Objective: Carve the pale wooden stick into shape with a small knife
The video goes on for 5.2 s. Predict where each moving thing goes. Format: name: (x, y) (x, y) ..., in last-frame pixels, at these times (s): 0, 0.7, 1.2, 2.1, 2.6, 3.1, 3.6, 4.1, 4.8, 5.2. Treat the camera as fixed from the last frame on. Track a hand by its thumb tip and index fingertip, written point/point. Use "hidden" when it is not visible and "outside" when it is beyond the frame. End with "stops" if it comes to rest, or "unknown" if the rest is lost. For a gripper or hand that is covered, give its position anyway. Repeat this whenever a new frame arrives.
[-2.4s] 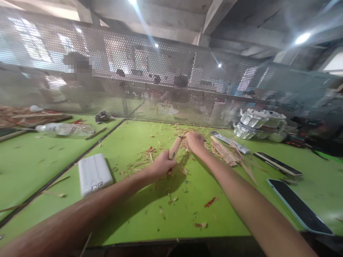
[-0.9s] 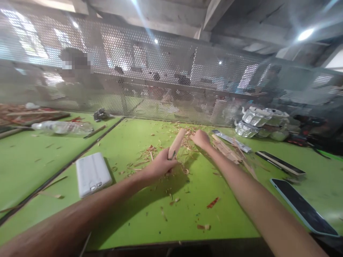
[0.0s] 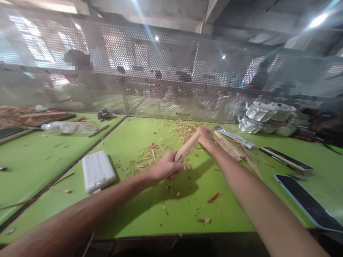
pale wooden stick: (187, 146) (177, 139) (186, 142) (193, 152) (177, 142) (184, 146) (178, 142) (187, 149) (184, 153) (174, 138)
small carving knife: hidden (179, 150) hidden hidden (178, 153) (197, 132) (178, 153) hidden hidden (191, 136)
left hand: (182, 167)/(179, 162) (183, 157)/(175, 161) (188, 167)/(182, 164) (187, 173)/(184, 164) (184, 163)/(178, 157) (182, 167)/(179, 161) (179, 162)/(177, 156) (184, 169)/(181, 164) (184, 173)/(182, 168) (180, 156)/(174, 152)

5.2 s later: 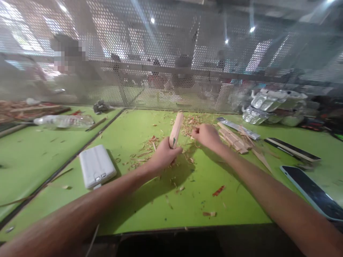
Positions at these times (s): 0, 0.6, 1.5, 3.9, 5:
pale wooden stick: (176, 131) (179, 132) (193, 141) (177, 132) (186, 135)
small carving knife: (194, 128) (180, 148) hidden (194, 124) (202, 126)
left hand: (182, 149)/(176, 145) (182, 155)/(178, 147) (189, 163)/(187, 157) (184, 145)/(176, 145) (193, 152)/(185, 153)
right hand: (197, 132)/(196, 138) (185, 143)/(185, 146) unknown

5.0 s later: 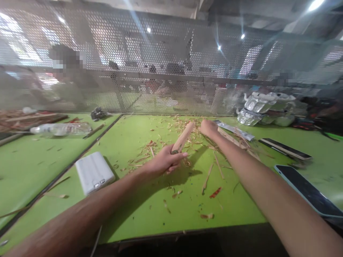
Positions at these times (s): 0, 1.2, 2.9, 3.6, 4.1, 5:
pale wooden stick: (183, 138) (182, 138) (191, 137) (175, 133) (192, 144) (184, 138)
small carving knife: (199, 128) (202, 130) hidden (175, 141) (177, 143) (181, 148)
left hand: (189, 154)/(182, 155) (191, 155)/(183, 157) (190, 156)/(185, 157) (184, 152)/(175, 153) (189, 165)/(182, 160) (185, 156)/(180, 156)
right hand: (201, 126)/(203, 128) (203, 129)/(205, 133) (192, 124)/(193, 125) (180, 141)/(182, 143) (195, 124)/(196, 124) (182, 149)/(182, 153)

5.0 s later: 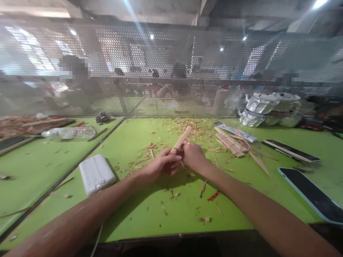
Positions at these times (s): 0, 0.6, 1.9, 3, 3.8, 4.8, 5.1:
pale wooden stick: (182, 140) (175, 134) (172, 135) (172, 136) (195, 151) (180, 143) (182, 142)
small carving knife: (180, 150) (177, 150) (176, 149) (179, 149) hidden (190, 139) (207, 129)
left hand: (182, 158)/(177, 158) (186, 156)/(178, 151) (183, 150)/(175, 152) (183, 153)/(179, 151) (194, 177)/(189, 170) (185, 167)/(182, 159) (187, 166)/(183, 158)
right hand: (181, 151)/(182, 155) (176, 152)/(176, 156) (178, 151)/(178, 155) (182, 151)/(184, 155) (206, 136)/(208, 139) (196, 139)/(198, 141) (210, 132)/(213, 136)

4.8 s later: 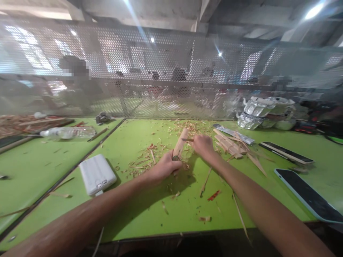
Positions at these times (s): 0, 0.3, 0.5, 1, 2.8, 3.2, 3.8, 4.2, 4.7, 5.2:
pale wooden stick: (180, 144) (182, 143) (176, 139) (180, 141) (177, 141) (184, 142) (179, 141) (182, 146) (188, 149) (180, 140)
small carving knife: (189, 140) (206, 131) (191, 141) (185, 145) (183, 146) (205, 130) (184, 146) (190, 141) (208, 130) (186, 144)
left hand: (185, 167)/(182, 159) (187, 166)/(183, 159) (182, 159)/(178, 154) (182, 164)/(181, 156) (178, 164)/(176, 158) (184, 165)/(181, 160) (180, 164)/(178, 157) (184, 166)/(181, 160) (188, 174)/(187, 166) (183, 163)/(180, 156)
right hand: (195, 140)/(197, 142) (209, 134)/(212, 138) (191, 141)/(192, 146) (192, 143)/(190, 146) (190, 143)/(190, 146) (207, 134)/(208, 138) (191, 143)/(190, 146) (194, 142)/(194, 144) (209, 135)/(211, 138) (190, 145)/(189, 146)

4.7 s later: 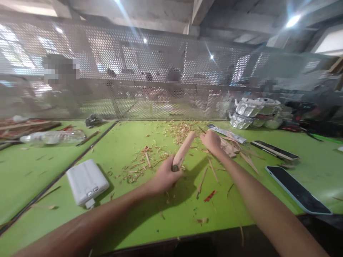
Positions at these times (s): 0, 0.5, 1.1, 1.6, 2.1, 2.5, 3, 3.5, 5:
pale wooden stick: (183, 151) (175, 142) (196, 158) (177, 144) (180, 147) (185, 149) (181, 145) (176, 145) (175, 147)
small carving knife: (203, 131) (181, 145) (208, 134) (185, 141) (190, 141) (205, 130) (185, 144) (181, 144) (185, 141)
left hand: (184, 175)/(183, 167) (178, 165)/(176, 158) (187, 184)/(189, 173) (179, 169)/(177, 159) (180, 171)/(179, 163) (185, 178)/(185, 166) (184, 169)/(180, 154) (178, 161)/(176, 158) (176, 165)/(173, 161)
right hand: (204, 135)/(206, 138) (186, 146)/(184, 148) (208, 137)/(209, 139) (188, 141)/(189, 144) (194, 141)/(193, 142) (207, 135)/(207, 139) (182, 147)/(187, 153) (186, 145)/(186, 149) (192, 141)/(191, 144)

